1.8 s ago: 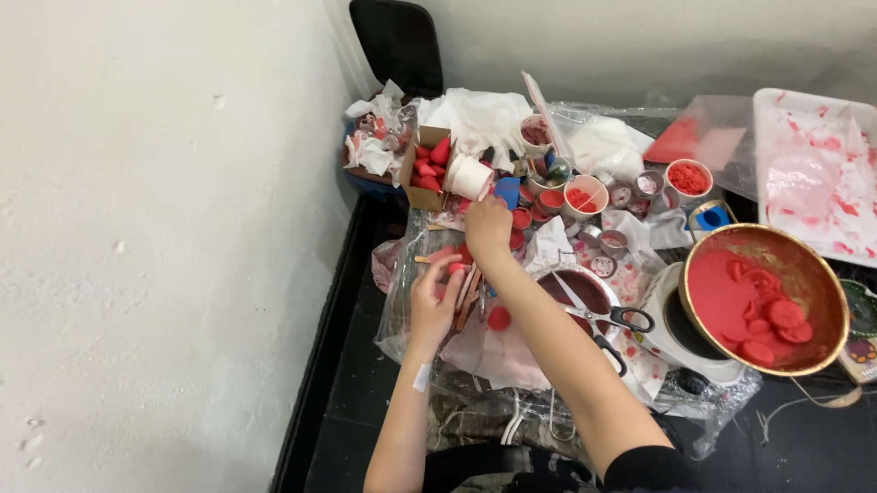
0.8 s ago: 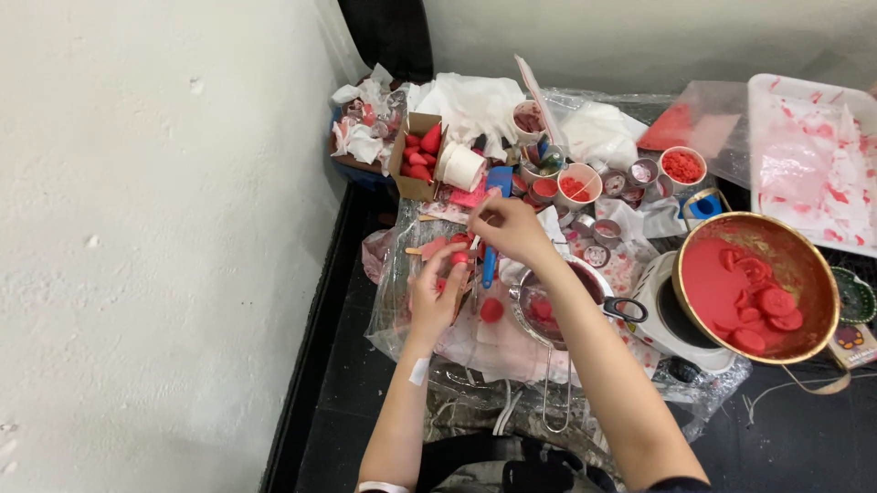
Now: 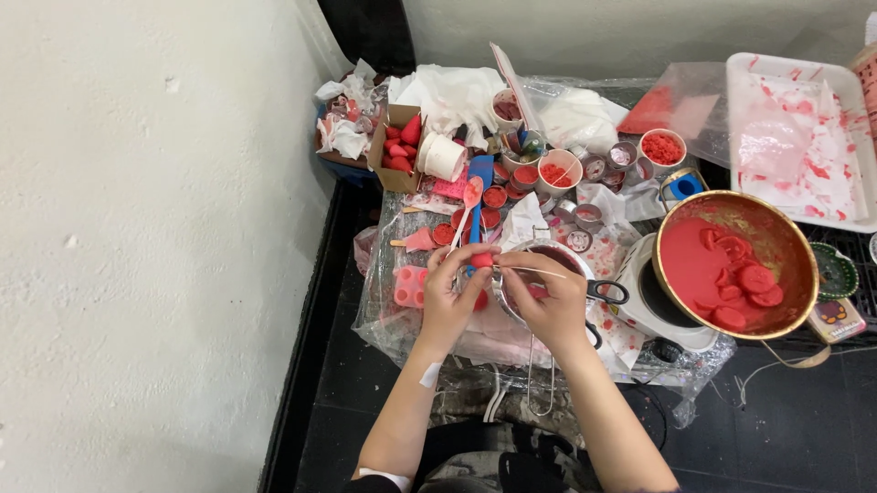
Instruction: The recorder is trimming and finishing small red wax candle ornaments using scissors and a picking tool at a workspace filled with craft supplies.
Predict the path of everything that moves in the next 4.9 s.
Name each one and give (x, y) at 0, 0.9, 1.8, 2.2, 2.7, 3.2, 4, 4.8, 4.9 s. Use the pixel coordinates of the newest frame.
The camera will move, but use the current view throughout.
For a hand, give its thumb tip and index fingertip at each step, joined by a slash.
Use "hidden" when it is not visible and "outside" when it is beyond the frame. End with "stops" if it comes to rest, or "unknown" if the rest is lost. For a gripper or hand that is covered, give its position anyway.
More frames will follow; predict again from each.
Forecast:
red strawberry-shaped wax candle: (481, 260) (490, 264) (496, 266) (499, 263) (504, 268) (476, 251) (475, 247) (389, 155) hidden
thin picking needle: (528, 270) (536, 267) (538, 267) (536, 263) (530, 256) (556, 252) (520, 256) (479, 272) (482, 273)
left hand: (490, 270)/(490, 252) (498, 271)/(489, 252) (505, 274)/(495, 253) (509, 275)/(498, 253) (515, 279)/(496, 258) (491, 267)/(481, 245) (473, 257)/(475, 233) (401, 154)/(386, 140) (401, 159)/(389, 147)
right hand: (506, 269)/(505, 256) (509, 266)/(509, 258) (515, 270)/(515, 259) (518, 266)/(517, 256) (524, 270)/(524, 264) (579, 252)/(578, 254) (540, 253)/(537, 246) (483, 279)/(480, 269) (489, 274)/(488, 262)

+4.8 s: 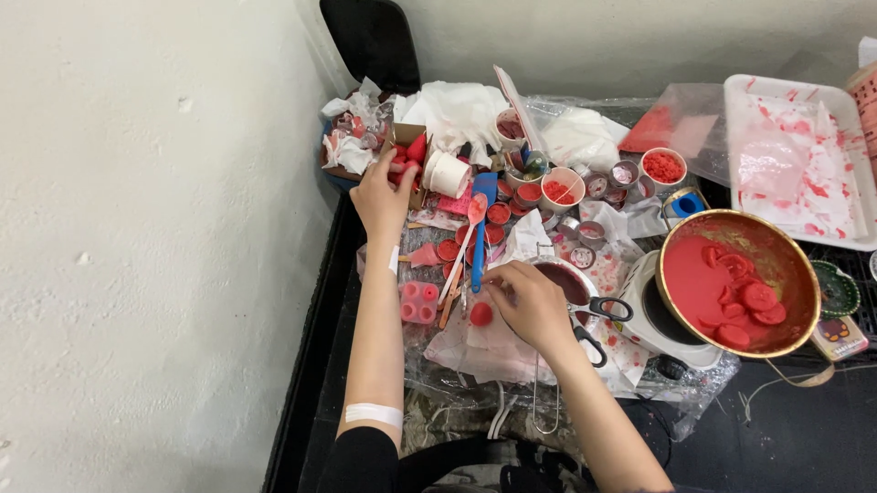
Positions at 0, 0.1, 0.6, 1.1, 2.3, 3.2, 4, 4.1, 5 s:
thin picking needle: (486, 282) (490, 283) (527, 247) hidden hidden hidden hidden hidden hidden
pink silicone mold: (419, 303) (419, 303) (419, 303) (420, 288) (567, 288) (577, 278) (588, 274) (588, 274) (581, 276)
left hand: (409, 166)/(394, 153) (409, 172)/(398, 159) (428, 279)/(429, 269) (417, 277)/(412, 258) (551, 283)/(550, 280) (564, 274)/(559, 275) (571, 280)/(561, 259) (570, 281)/(561, 259) (563, 281)/(555, 258)
right hand: (490, 289)/(487, 279) (497, 284)/(495, 272) (524, 247)/(522, 244) (500, 250)/(510, 248) (582, 275)/(572, 282) (593, 261)/(585, 269) (577, 260)/(582, 265) (576, 260)/(580, 264) (574, 261)/(567, 261)

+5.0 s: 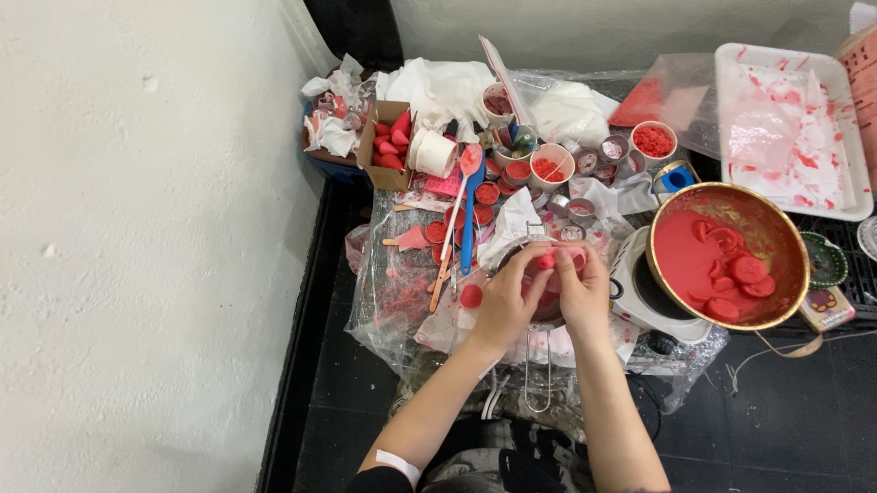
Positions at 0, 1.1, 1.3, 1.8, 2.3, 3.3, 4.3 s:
pink silicone mold: (567, 266) (540, 253) (511, 244) (498, 231) stops
red strawberry-shaped wax candle: (545, 260) (490, 260) (427, 243) (382, 249) (484, 264) (526, 271) (526, 270)
black-handled scissors: (608, 289) (608, 289) (608, 289) (608, 289) (568, 286) (584, 312) (580, 313)
left hand: (549, 271)/(542, 247) (501, 270)/(484, 255) (435, 253)/(424, 238) (387, 255)/(378, 242) (488, 275)/(483, 253) (527, 284)/(525, 263) (515, 270)/(530, 271)
right hand: (561, 250)/(555, 249) (532, 243)/(545, 226) (505, 245)/(511, 219) (509, 231)/(514, 194) (572, 322)/(584, 283) (584, 343)/(588, 308) (575, 344)/(578, 309)

